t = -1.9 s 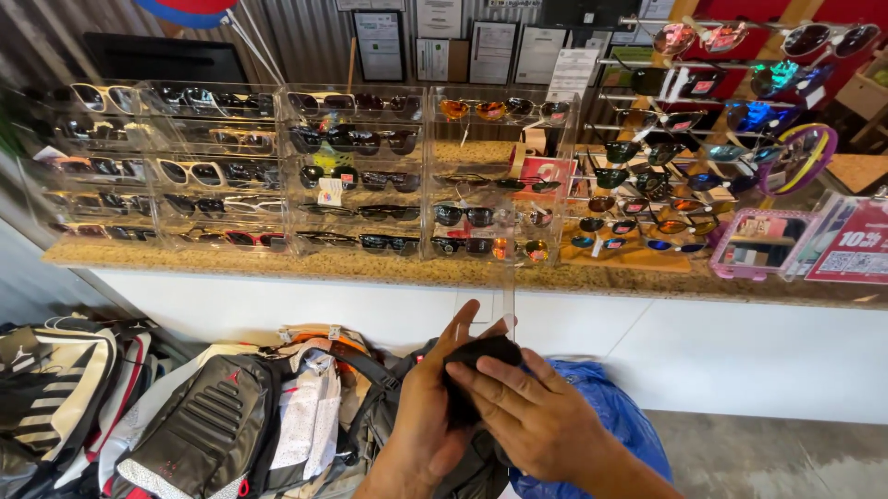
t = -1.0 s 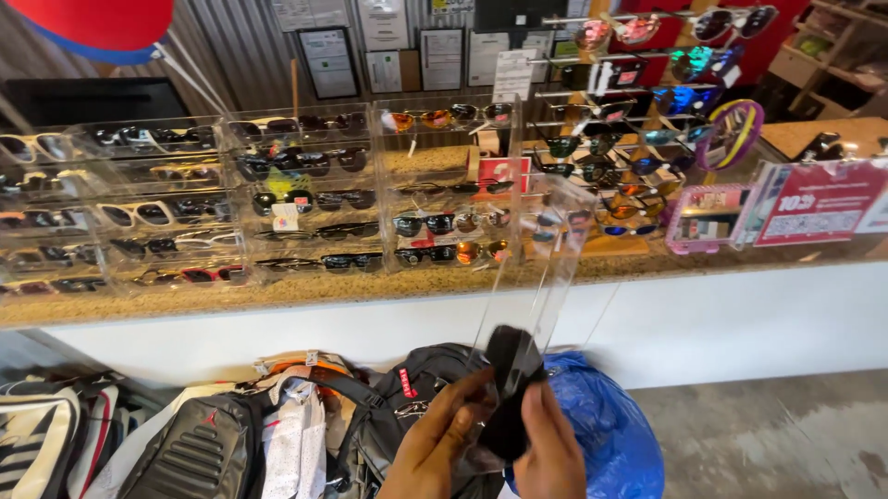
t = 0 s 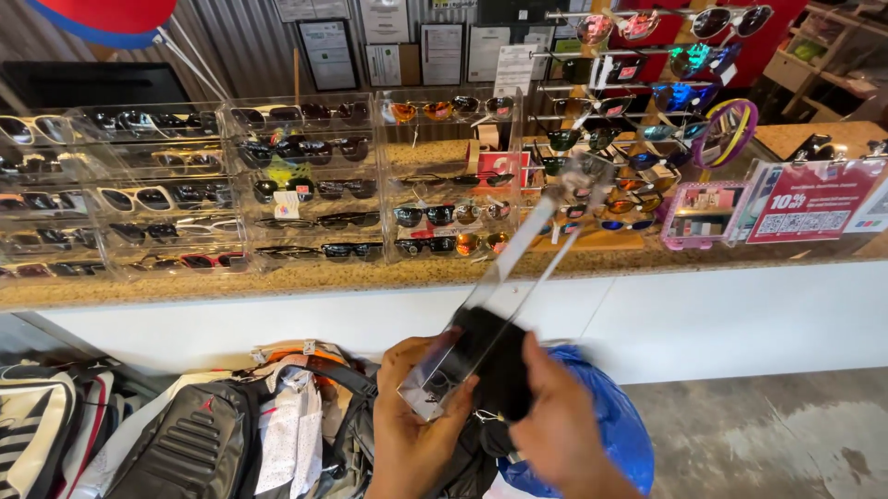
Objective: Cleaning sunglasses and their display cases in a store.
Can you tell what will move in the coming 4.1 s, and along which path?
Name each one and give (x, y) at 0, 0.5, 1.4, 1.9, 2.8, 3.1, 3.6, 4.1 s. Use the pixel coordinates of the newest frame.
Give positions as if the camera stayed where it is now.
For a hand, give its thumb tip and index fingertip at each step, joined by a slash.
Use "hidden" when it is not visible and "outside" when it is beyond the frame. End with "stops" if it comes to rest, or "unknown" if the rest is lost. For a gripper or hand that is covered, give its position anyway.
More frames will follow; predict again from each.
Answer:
clear acrylic shelf tray: (506, 287) (504, 300) (511, 330) (483, 347) (444, 354) (404, 343) (431, 359) (432, 305)
black cleaning cloth: (494, 360) (473, 412) (485, 356) (540, 305) (479, 335) (412, 376) (471, 300) (554, 300)
left hand: (474, 392)/(453, 344) (466, 391)/(445, 340) (461, 410)/(461, 361) (438, 412)/(436, 359) (407, 440)/(414, 404) (369, 432)/(377, 400) (409, 423)/(404, 420) (394, 370)/(375, 333)
right hand: (539, 334)/(483, 321) (496, 401)/(475, 414) (500, 392)/(507, 406) (537, 338)/(545, 335) (515, 329)/(487, 316) (452, 364)/(432, 353) (505, 296)/(480, 284) (534, 296)/(528, 282)

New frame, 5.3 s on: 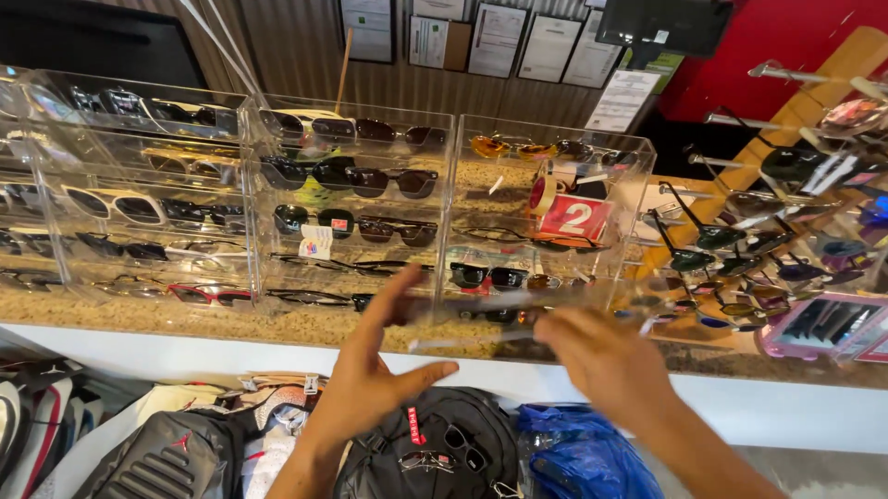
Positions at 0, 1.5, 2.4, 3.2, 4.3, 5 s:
clear acrylic shelf tray: (524, 316) (538, 209) (537, 200) stops
left hand: (451, 372)/(424, 275) (422, 397)/(407, 357) (434, 384)/(419, 341) (484, 270)/(477, 226) stops
right hand: (560, 337)/(544, 326) (565, 211)/(552, 201) (554, 203)/(546, 204) (544, 208)/(540, 212) stops

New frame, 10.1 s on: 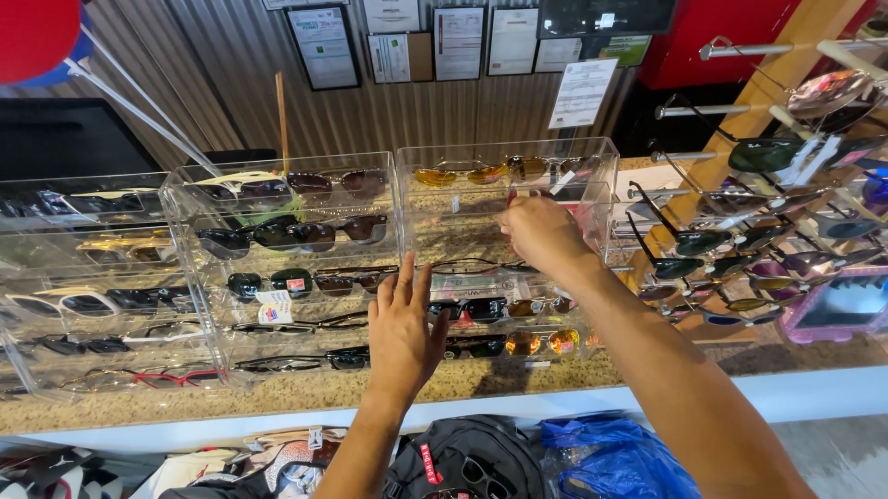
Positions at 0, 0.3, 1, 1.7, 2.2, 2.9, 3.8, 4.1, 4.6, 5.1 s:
right hand: (508, 232)/(512, 238) (507, 234)/(513, 240) (501, 236)/(510, 233) (438, 233)/(434, 235) stops

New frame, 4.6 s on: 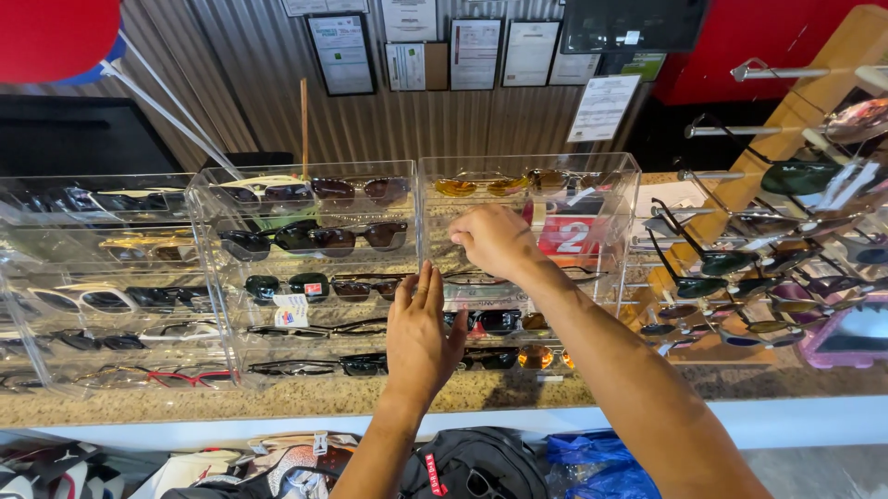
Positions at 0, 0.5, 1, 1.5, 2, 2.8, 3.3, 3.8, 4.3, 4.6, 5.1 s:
left hand: (464, 314)/(436, 271) (465, 314)/(437, 272) (448, 340)/(439, 306) (431, 394)/(427, 388) (438, 382)/(435, 364) (437, 371)/(440, 369) (440, 370)/(442, 367) (443, 331)/(433, 332) (432, 300)/(420, 305) stops
right hand: (458, 238)/(456, 244) (460, 238)/(455, 242) (459, 234)/(451, 237) (476, 234)/(472, 234) (478, 238)/(472, 234) (484, 239)/(475, 237) (483, 239)/(476, 243) stops

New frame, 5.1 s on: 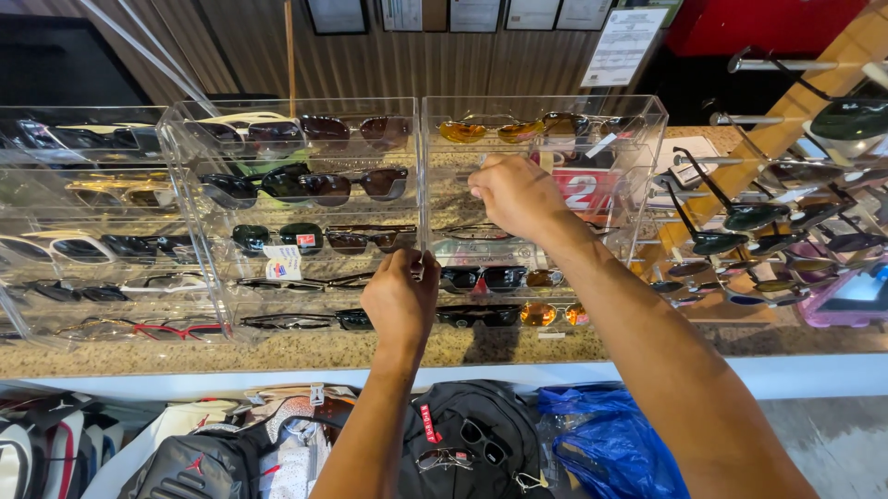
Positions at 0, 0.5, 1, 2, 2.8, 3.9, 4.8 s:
right hand: (480, 190)/(476, 198) (478, 189)/(476, 197) (479, 191)/(478, 202) (478, 191)/(482, 201) (478, 192)/(478, 200) (457, 194)/(459, 197) (454, 191)/(457, 194)

